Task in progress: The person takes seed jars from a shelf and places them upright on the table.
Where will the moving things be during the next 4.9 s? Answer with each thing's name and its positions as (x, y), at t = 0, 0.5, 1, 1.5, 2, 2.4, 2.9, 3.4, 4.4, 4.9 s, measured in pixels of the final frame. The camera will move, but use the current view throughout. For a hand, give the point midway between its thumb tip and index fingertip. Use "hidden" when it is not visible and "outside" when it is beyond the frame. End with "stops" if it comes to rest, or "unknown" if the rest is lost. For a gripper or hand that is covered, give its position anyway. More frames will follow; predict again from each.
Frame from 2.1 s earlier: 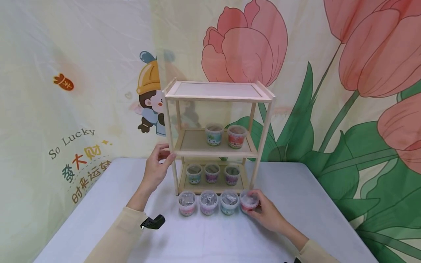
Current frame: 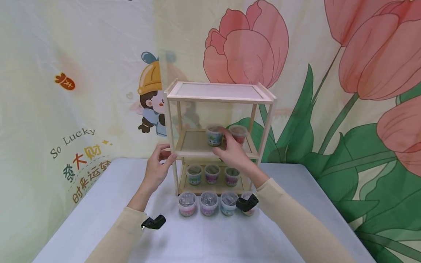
seed jar with teal label: (214, 136) (213, 136) (211, 137) (215, 141) (249, 154) (269, 169) (274, 185) (274, 196) (270, 204) (268, 207)
right hand: (214, 137) (208, 136) (206, 138) (213, 142) (248, 157) (267, 173) (271, 187) (270, 198) (267, 207) (272, 201)

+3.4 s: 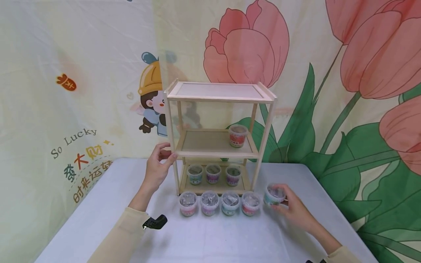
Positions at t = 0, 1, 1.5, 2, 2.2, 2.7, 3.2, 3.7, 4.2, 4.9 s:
seed jar with teal label: (274, 196) (270, 205) stops
seed jar with red label: (238, 136) (238, 136) (238, 136) (238, 136) (238, 136) (237, 136) (237, 135) (237, 135) (232, 134) (218, 151)
right hand: (271, 198) (268, 207) (273, 201) (252, 165) (243, 150) (235, 129) (233, 133) (232, 135) (226, 134) (212, 155)

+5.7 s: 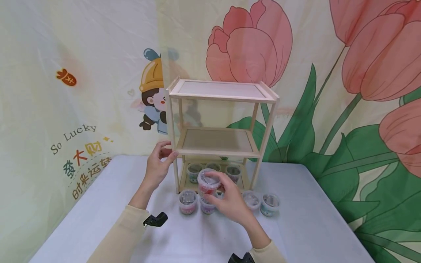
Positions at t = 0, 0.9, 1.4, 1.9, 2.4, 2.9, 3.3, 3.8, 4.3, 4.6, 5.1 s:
seed jar with red label: (209, 182) (199, 206) (195, 215) (193, 219) (189, 221) stops
right hand: (203, 187) (194, 211) (189, 220) (187, 224) (182, 226) (190, 224) (197, 195) (197, 170) (189, 173) (189, 174) (186, 177)

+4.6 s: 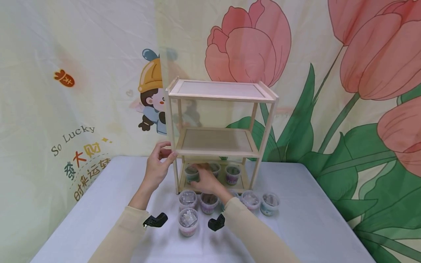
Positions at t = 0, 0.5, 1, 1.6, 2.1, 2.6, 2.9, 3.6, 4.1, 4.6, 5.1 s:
seed jar with teal label: (191, 174) (190, 174) (190, 174) (193, 173) (202, 173) (211, 178) (213, 187) (214, 205) (214, 213) (212, 219) (211, 220)
right hand: (189, 174) (186, 177) (187, 175) (189, 172) (198, 173) (207, 180) (210, 188) (212, 207) (210, 216) (207, 222) (207, 223)

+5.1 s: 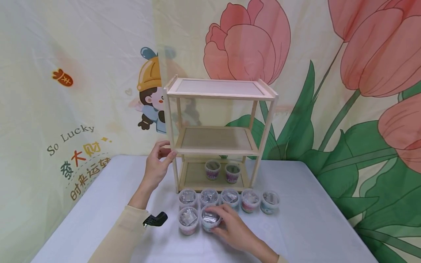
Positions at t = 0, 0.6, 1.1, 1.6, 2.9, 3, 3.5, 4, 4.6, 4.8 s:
seed jar with purple label: (212, 170) (212, 170) (212, 170) (212, 170) (209, 169) (209, 169) (209, 170) (213, 168) (224, 178) (228, 185)
right hand: (207, 222) (207, 223) (213, 216) (216, 178) (206, 172) (206, 172) (206, 171) (208, 169) (221, 182) (226, 188)

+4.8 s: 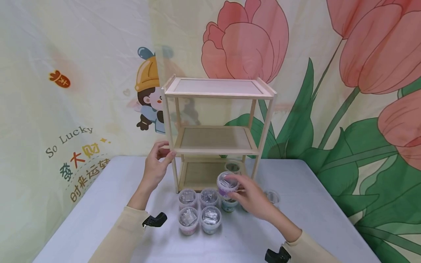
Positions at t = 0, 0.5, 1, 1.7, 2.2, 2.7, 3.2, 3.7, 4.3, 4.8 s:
seed jar with purple label: (228, 185) (234, 202) (235, 214) (233, 219) stops
right hand: (225, 188) (232, 205) (232, 218) (231, 222) (232, 223) (239, 205) (231, 171) stops

